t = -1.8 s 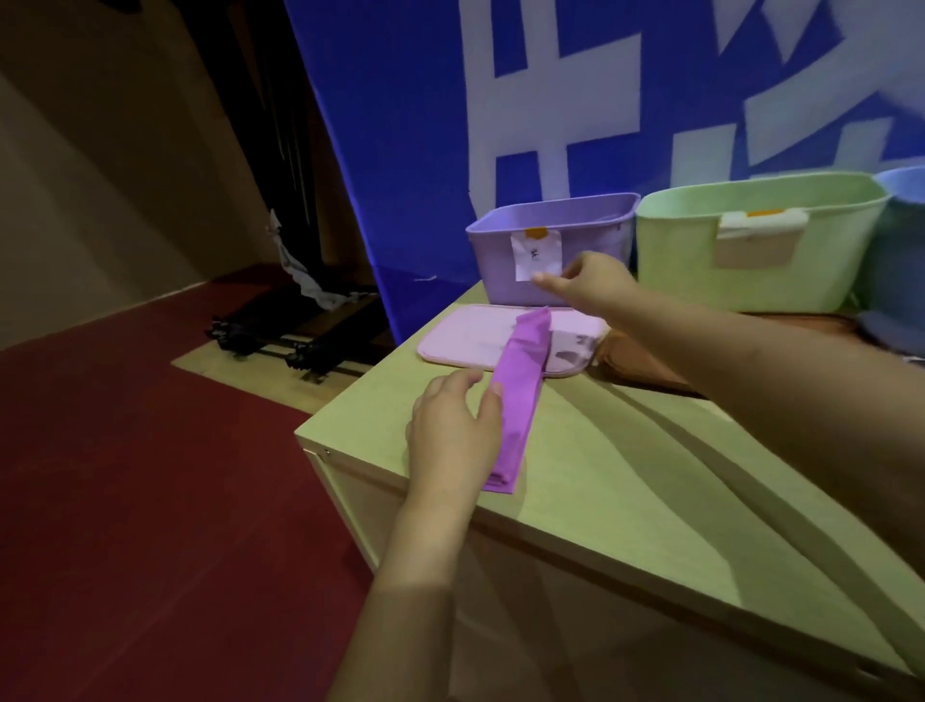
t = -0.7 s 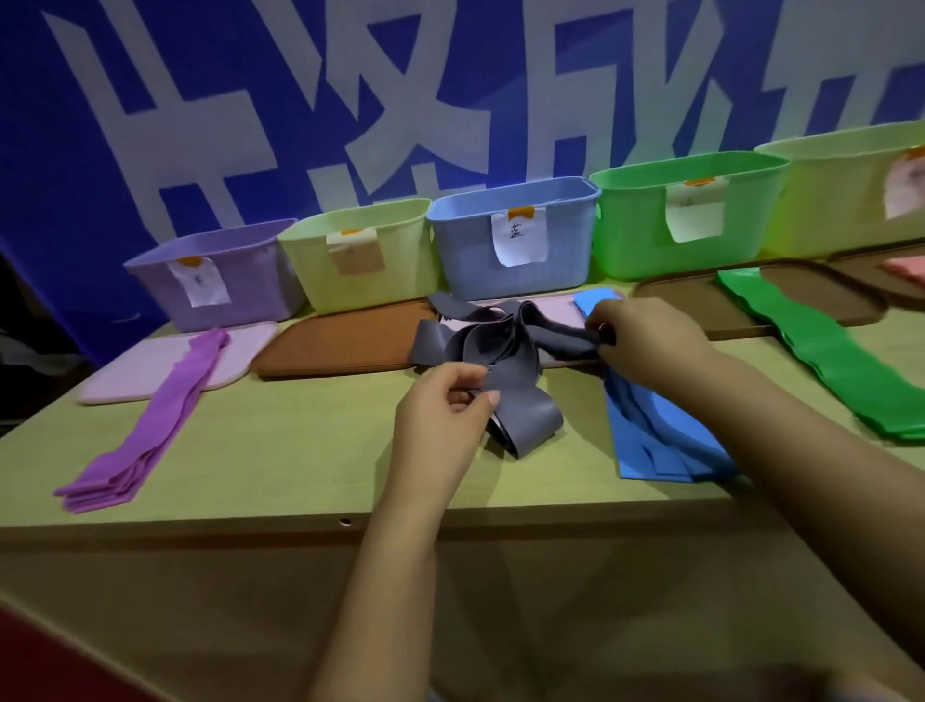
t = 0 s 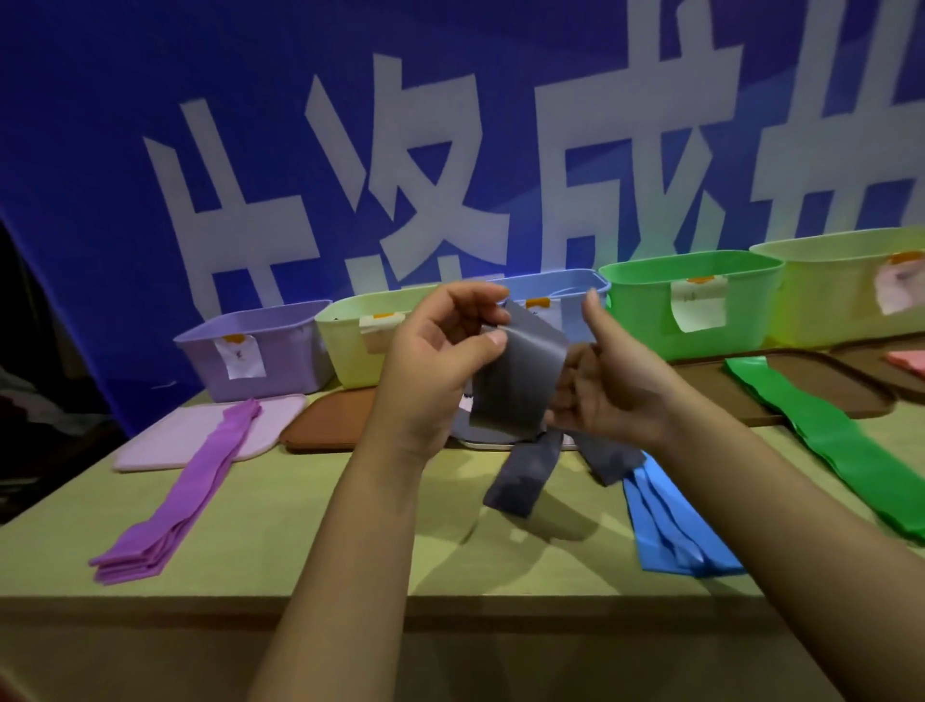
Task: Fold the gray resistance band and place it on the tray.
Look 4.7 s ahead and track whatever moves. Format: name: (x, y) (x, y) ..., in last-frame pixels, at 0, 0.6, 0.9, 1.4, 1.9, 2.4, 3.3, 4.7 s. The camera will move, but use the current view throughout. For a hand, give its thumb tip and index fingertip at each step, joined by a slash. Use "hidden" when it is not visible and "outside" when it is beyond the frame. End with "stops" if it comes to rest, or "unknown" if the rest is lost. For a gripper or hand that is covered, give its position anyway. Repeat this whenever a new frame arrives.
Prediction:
gray resistance band: (517, 376) (522, 377) (510, 422) (525, 410) (531, 448) (451, 514) (438, 567) (451, 554)
gray resistance band: (528, 470) (528, 470) (528, 470) (528, 470) (528, 470) (528, 470) (528, 470) (547, 413)
left hand: (503, 338)/(506, 295) (464, 351)/(485, 354) (460, 313)/(454, 287) (467, 281)/(474, 275) (496, 279)/(541, 269) (405, 313)/(450, 321) (387, 403)/(422, 409) (420, 432)/(447, 427)
right hand: (575, 294)/(530, 360) (525, 305)/(535, 277) (522, 398)/(528, 366) (545, 325)/(582, 278) (492, 358)/(479, 376) (449, 625)/(446, 657) outside (560, 324)/(559, 318)

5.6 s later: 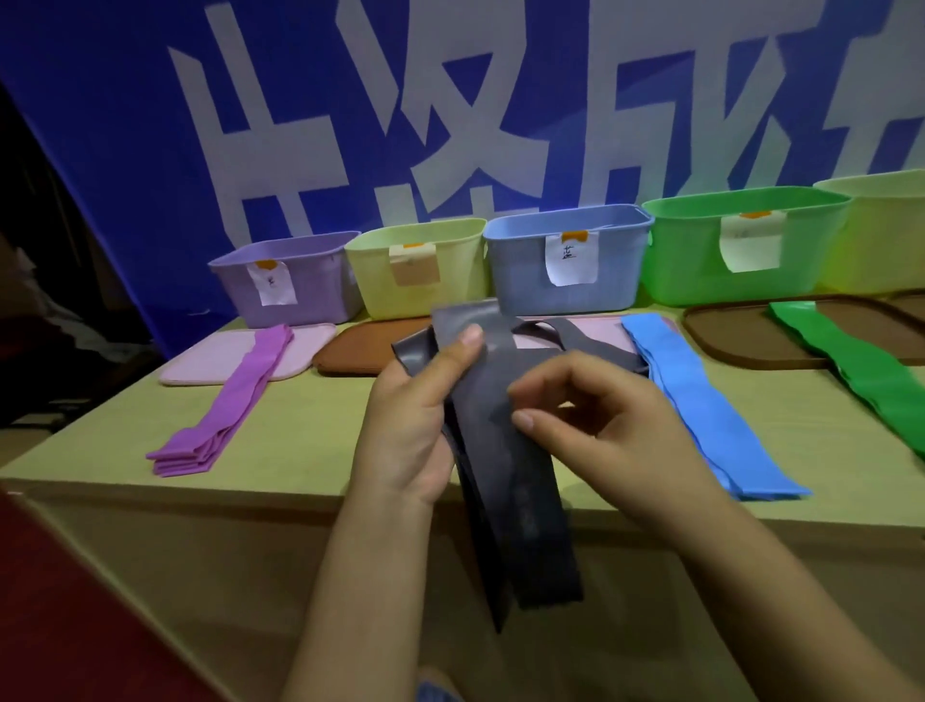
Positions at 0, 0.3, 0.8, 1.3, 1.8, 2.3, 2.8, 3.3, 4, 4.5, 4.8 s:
gray resistance band: (465, 470) (476, 478) (483, 472) (506, 473) (514, 480) (507, 480) (515, 470) (485, 471) (469, 426) (447, 422) (432, 428)
gray resistance band: (509, 449) (517, 456) (527, 461) (512, 469) (524, 475) (513, 477) (523, 467) (493, 471) (474, 427) (451, 423) (437, 429)
left hand: (476, 335)/(483, 320) (516, 368)/(505, 339) (450, 344)/(500, 336) (478, 338)/(546, 329) (516, 355)/(553, 332) (508, 352)/(556, 337) (516, 355)/(557, 315) (491, 305)/(527, 277) (451, 269)/(503, 244) (405, 248)/(446, 229) (385, 240)/(426, 229)
right hand: (511, 417)/(511, 400) (525, 365)/(537, 355) (528, 375)/(546, 354) (517, 384)/(552, 360) (518, 384)/(565, 360) (533, 383)/(552, 383) (515, 405)/(535, 371) (484, 446)/(476, 466) (468, 501)/(447, 523) (466, 570)/(450, 577) (457, 567)/(444, 586)

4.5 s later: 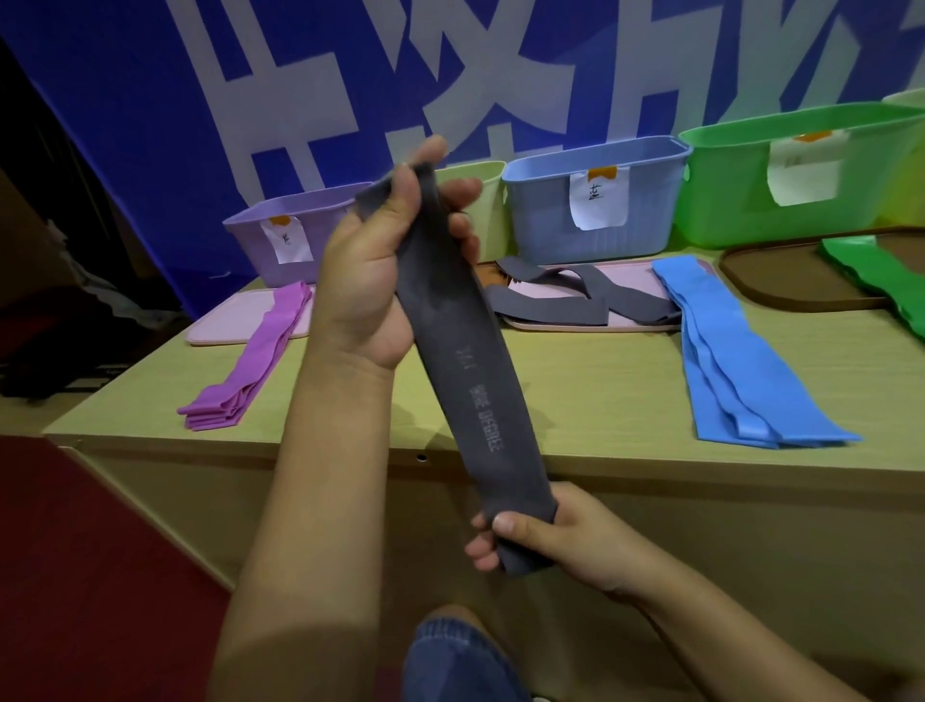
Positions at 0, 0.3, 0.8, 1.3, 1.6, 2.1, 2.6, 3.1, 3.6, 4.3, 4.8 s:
gray resistance band: (465, 369) (450, 376) (442, 400) (477, 441) (487, 450) (489, 452) (479, 441) (473, 467) (494, 474) (536, 449) (557, 443)
gray resistance band: (470, 369) (455, 376) (446, 400) (483, 441) (491, 450) (493, 452) (485, 441) (478, 467) (496, 474) (540, 449) (560, 443)
gray resistance band: (549, 307) (549, 307) (549, 307) (549, 307) (487, 299) (517, 270) (461, 272) (519, 398) (535, 352) hidden hidden
left hand: (415, 182)/(459, 159) (393, 173)/(437, 159) (394, 241)/(429, 227) (454, 323)/(480, 309) (464, 340)/(489, 328) (460, 334)/(487, 330) (379, 302)/(470, 321) (520, 330)/(513, 310) (478, 326)/(522, 323) (456, 298)/(565, 277) (553, 307)/(578, 277)
right hand: (489, 516)/(472, 522) (479, 513)/(467, 531) (487, 539)/(497, 558) (531, 305)/(534, 275) (493, 321)/(501, 273) (505, 216)/(525, 183) (447, 222)/(456, 175) (513, 272)/(502, 274) (554, 278)/(554, 262) (519, 345)/(573, 267) (517, 343)/(590, 263)

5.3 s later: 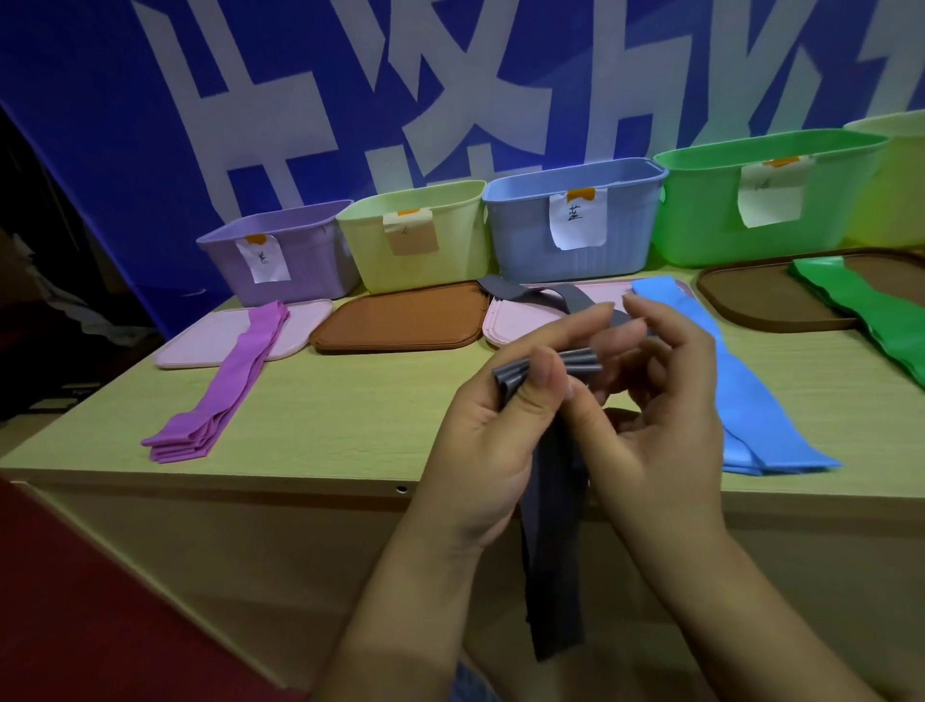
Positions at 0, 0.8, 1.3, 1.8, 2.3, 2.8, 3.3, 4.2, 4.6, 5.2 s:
gray resistance band: (549, 499) (500, 458) (502, 419) (451, 426) (446, 442) (439, 479) (434, 493) (469, 501) (487, 526) (520, 514)
gray resistance band: (552, 499) (503, 458) (505, 419) (454, 426) (449, 442) (442, 479) (436, 493) (473, 500) (491, 526) (524, 514)
gray resistance band: (555, 499) (507, 466) (508, 423) (457, 425) (452, 442) (445, 479) (440, 493) (480, 500) (496, 526) (528, 514)
gray resistance band: (571, 298) (571, 298) (571, 298) (571, 298) (571, 298) (571, 298) (571, 298) (517, 335) (507, 433) (564, 487)
left hand: (554, 347)/(606, 312) (453, 253)/(531, 260) (477, 202)/(560, 204) (384, 199)/(448, 201) (417, 269)/(445, 257) (397, 305)/(422, 283) (398, 356)/(422, 339) (412, 340)/(472, 358) (435, 324)/(472, 316) (536, 363)/(538, 338)
right hand: (552, 373)/(629, 286) (494, 504)/(487, 470) (460, 461)/(447, 485) (459, 554)/(448, 567) (476, 578)/(471, 585) (506, 578)/(485, 514) (527, 304)/(554, 265) (499, 267)/(502, 296) (565, 439)/(547, 450) (591, 380)/(562, 378)

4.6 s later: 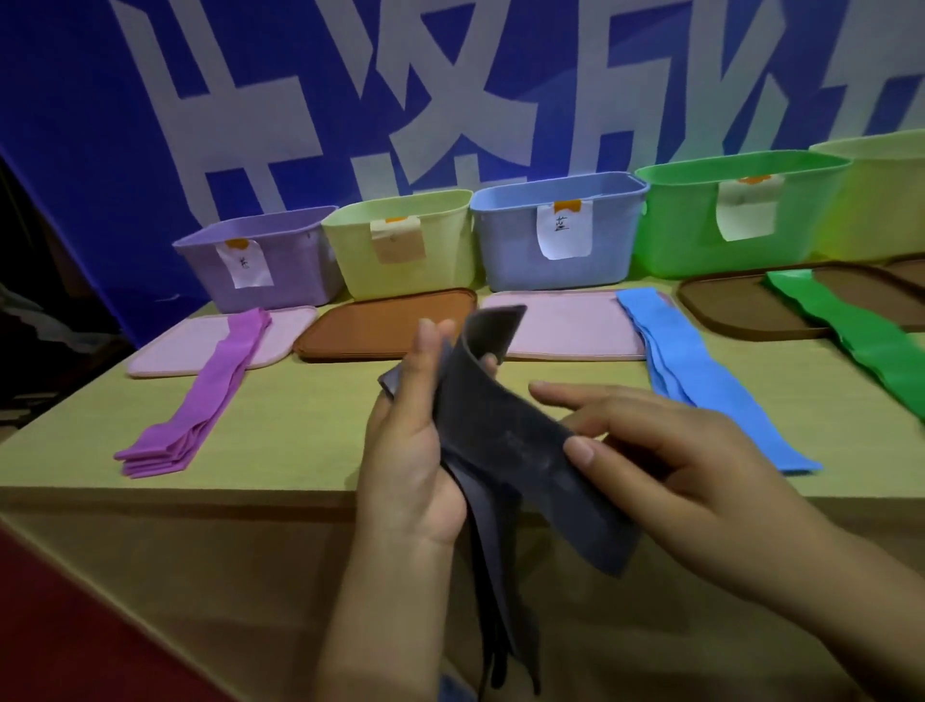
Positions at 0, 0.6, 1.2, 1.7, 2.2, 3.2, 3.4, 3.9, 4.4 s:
gray resistance band: (491, 536) (526, 523) (542, 518) (559, 488) (512, 452) (524, 434) (518, 427) (490, 404) (447, 427)
gray resistance band: (496, 536) (531, 523) (546, 518) (562, 489) (512, 452) (524, 434) (518, 427) (490, 404) (447, 427)
gray resistance band: (500, 536) (535, 523) (550, 518) (564, 489) (512, 452) (524, 434) (518, 427) (490, 404) (447, 427)
gray resistance band: (520, 441) (571, 495) (575, 504) (572, 488) (520, 452) (537, 438) (529, 431) (499, 409) (455, 431)
left hand: (439, 331)/(471, 323) (540, 370)/(541, 345) (444, 348)/(550, 326) unknown
right hand: (572, 446)/(553, 458) (593, 387)/(563, 386) (562, 400)/(580, 371) (557, 404)/(606, 396) (543, 476)/(554, 439) (538, 448)/(571, 392) (486, 513)/(462, 489) (475, 517)/(443, 480) (455, 547)/(457, 559)

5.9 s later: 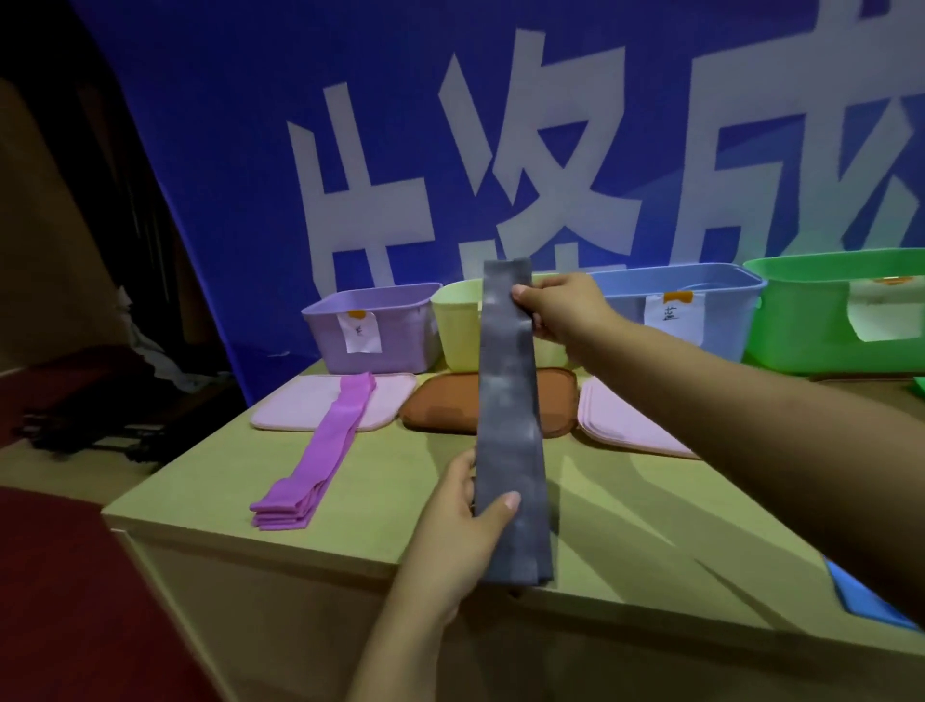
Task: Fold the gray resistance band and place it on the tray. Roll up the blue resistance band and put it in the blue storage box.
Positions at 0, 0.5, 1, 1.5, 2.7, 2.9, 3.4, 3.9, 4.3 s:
gray resistance band: (509, 420) (503, 459) (497, 460) (499, 432) (486, 462) stops
gray resistance band: (509, 420) (503, 459) (497, 460) (499, 432) (486, 462) stops
gray resistance band: (509, 420) (503, 459) (497, 460) (499, 432) (486, 462) stops
gray resistance band: (509, 420) (503, 459) (497, 460) (499, 432) (486, 462) stops
stack of blue resistance bands: (864, 596) (864, 596) (864, 596) (864, 596) (874, 515) (888, 510) (872, 474) outside outside
left hand: (519, 486)/(498, 446) (494, 477)/(468, 424) (480, 477)/(467, 426) (522, 454)/(524, 435) (867, 454)/(802, 432) (868, 424)/(809, 390) (825, 433)/(796, 401) (785, 424)/(760, 458) (736, 326)/(851, 418)
right hand: (512, 289)/(510, 306) (498, 370)/(509, 384) (502, 389)/(522, 398) (526, 360)/(543, 366) (900, 480)/(875, 454) outside/(905, 445) (866, 368)/(902, 326) outside outside

